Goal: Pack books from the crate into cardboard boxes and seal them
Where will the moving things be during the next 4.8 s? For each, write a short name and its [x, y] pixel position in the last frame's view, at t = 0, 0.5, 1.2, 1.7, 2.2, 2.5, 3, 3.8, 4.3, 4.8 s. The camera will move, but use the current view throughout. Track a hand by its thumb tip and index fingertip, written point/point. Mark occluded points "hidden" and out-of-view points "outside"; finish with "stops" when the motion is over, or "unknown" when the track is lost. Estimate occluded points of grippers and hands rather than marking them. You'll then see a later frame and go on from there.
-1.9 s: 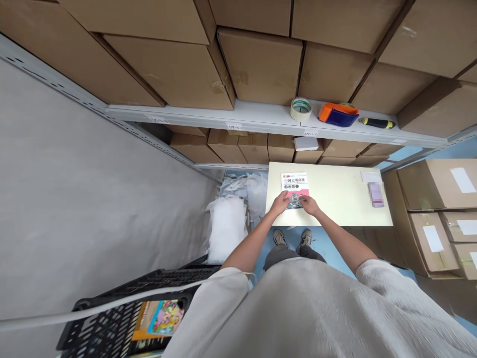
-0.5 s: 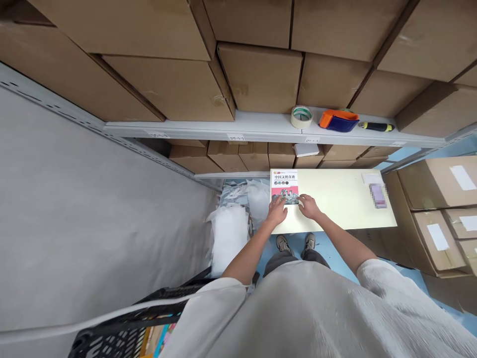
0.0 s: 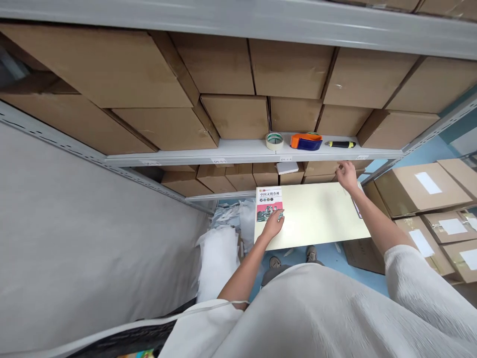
black and yellow utility knife: [341, 144] [338, 142] [349, 198] [349, 207] [355, 211] stops
orange and blue tape dispenser: [306, 141] [306, 141] [306, 141] [306, 141] [306, 141] [305, 141] [327, 160] [341, 211] [345, 211] [345, 211]
left hand: [282, 216]/[285, 210] [307, 214]/[309, 208] [318, 219]/[320, 214] [315, 224]/[317, 219] [308, 219]/[309, 214] [300, 221]/[302, 214] [300, 223]/[303, 218] [306, 236]/[308, 232] [301, 242]/[300, 235] [265, 343]/[260, 327]
right hand: [339, 169]/[336, 162] [340, 145]/[337, 140] [349, 202]/[349, 200] [349, 213]/[349, 210] [328, 157]/[325, 148] [313, 145]/[311, 139] [332, 172]/[331, 168] [341, 220]/[341, 217] [321, 216]/[317, 214] [269, 291]/[263, 290]

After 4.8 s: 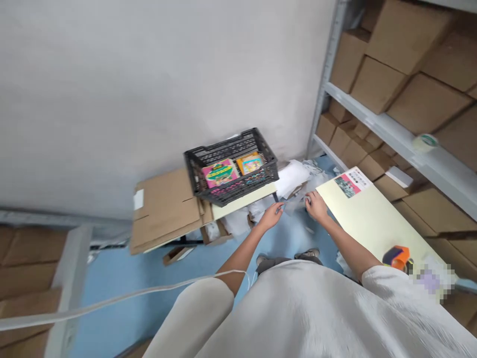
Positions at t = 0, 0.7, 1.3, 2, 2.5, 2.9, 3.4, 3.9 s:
translucent white foam sheet: [291, 177] [291, 177] [291, 177] [291, 177] [283, 170] [284, 171] [285, 169] [291, 159]
left hand: [281, 210]/[285, 205] [202, 237]/[206, 228] [281, 197]/[285, 193] [294, 188]/[295, 185] [293, 189]/[294, 187] [295, 189]/[296, 187] [297, 186]/[299, 184] [301, 178]/[303, 175]
right hand: [306, 199]/[304, 196] [211, 221]/[208, 221] [288, 186]/[286, 187] [302, 178]/[304, 175] [298, 176]/[301, 175] [304, 174]/[304, 174] [304, 169]/[303, 169] [312, 151]/[311, 150]

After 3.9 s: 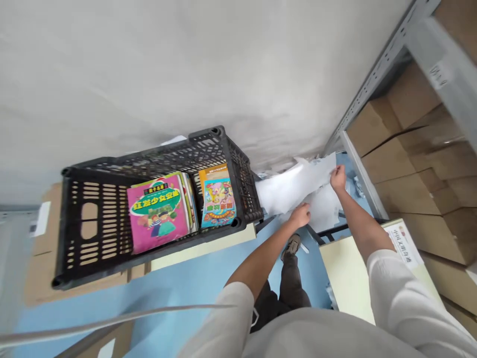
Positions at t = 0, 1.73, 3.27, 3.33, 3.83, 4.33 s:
white and pink book: [401, 247] [401, 247] [401, 247] [401, 247] [395, 248] [388, 248]
translucent white foam sheet: [298, 185] [410, 299] [372, 272] [370, 269] stops
left hand: [308, 213]/[312, 207] [358, 287]/[369, 272] [346, 267]/[363, 261] [344, 267]/[360, 261] [338, 265]/[356, 262] [339, 265]/[356, 263]
right hand: [337, 171]/[335, 167] [407, 350]/[407, 343] [386, 294]/[389, 284] [389, 285]/[391, 276] unknown

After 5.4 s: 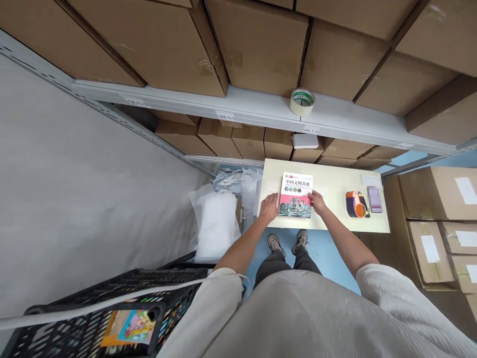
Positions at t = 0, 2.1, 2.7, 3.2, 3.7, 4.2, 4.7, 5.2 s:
white and pink book: [296, 195] [292, 195] [293, 197] [314, 195] [317, 193] [298, 193] [297, 194] [310, 194]
translucent white foam sheet: [279, 197] [286, 199] [288, 199] [309, 196] [312, 194] [296, 194] [292, 195] [303, 194]
left hand: [276, 206]/[278, 193] [286, 207]/[290, 196] [287, 212]/[290, 202] [315, 208]/[315, 199] [321, 201]/[317, 199] [293, 200]/[293, 198] [285, 203]/[279, 192] [303, 207]/[302, 198]
right hand: [306, 192]/[306, 193] [294, 208]/[290, 205] [303, 203]/[303, 201] [325, 199]/[327, 198] [326, 187]/[322, 195] [309, 203]/[309, 201] [309, 203]/[309, 199] [321, 203]/[320, 200]

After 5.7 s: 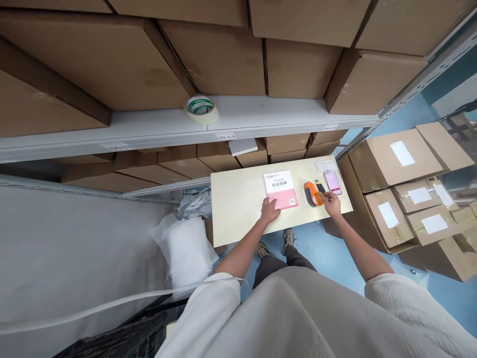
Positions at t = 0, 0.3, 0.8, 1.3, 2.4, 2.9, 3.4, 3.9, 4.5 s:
black and yellow utility knife: [321, 189] [321, 190] [323, 188] hidden [233, 193] [238, 216] [248, 211] [288, 162] [299, 112]
left hand: [278, 211]/[276, 201] [278, 209]/[276, 200] [276, 210]/[276, 203] [266, 211]/[266, 202] [221, 228]/[224, 215] [220, 229]/[221, 213] [224, 220]/[224, 208] [251, 206]/[253, 197] [268, 200]/[269, 193]

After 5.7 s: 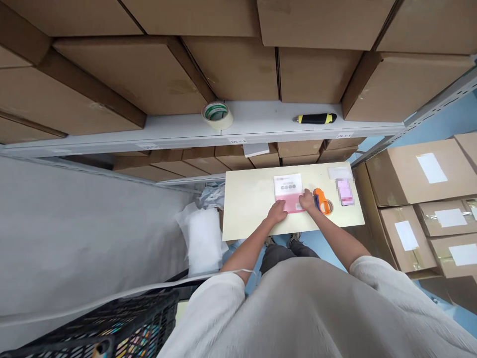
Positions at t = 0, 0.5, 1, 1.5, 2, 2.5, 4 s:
white and pink book: [289, 192] [275, 193] [258, 197] [257, 198] [244, 195] [230, 190] [240, 209]
translucent white foam sheet: [286, 193] [276, 193] [262, 197] [261, 198] [248, 195] [234, 190] [240, 209]
left hand: [284, 212]/[286, 202] [269, 197]/[271, 196] [250, 205]/[251, 202] [247, 204]/[244, 201] [236, 201]/[237, 197] [231, 201]/[230, 194] [252, 274]/[249, 262]
right hand: [300, 197]/[301, 190] [282, 188]/[279, 190] [274, 203]/[275, 200] [274, 204]/[276, 199] [260, 201]/[263, 198] [249, 199]/[251, 194] [262, 253]/[255, 252]

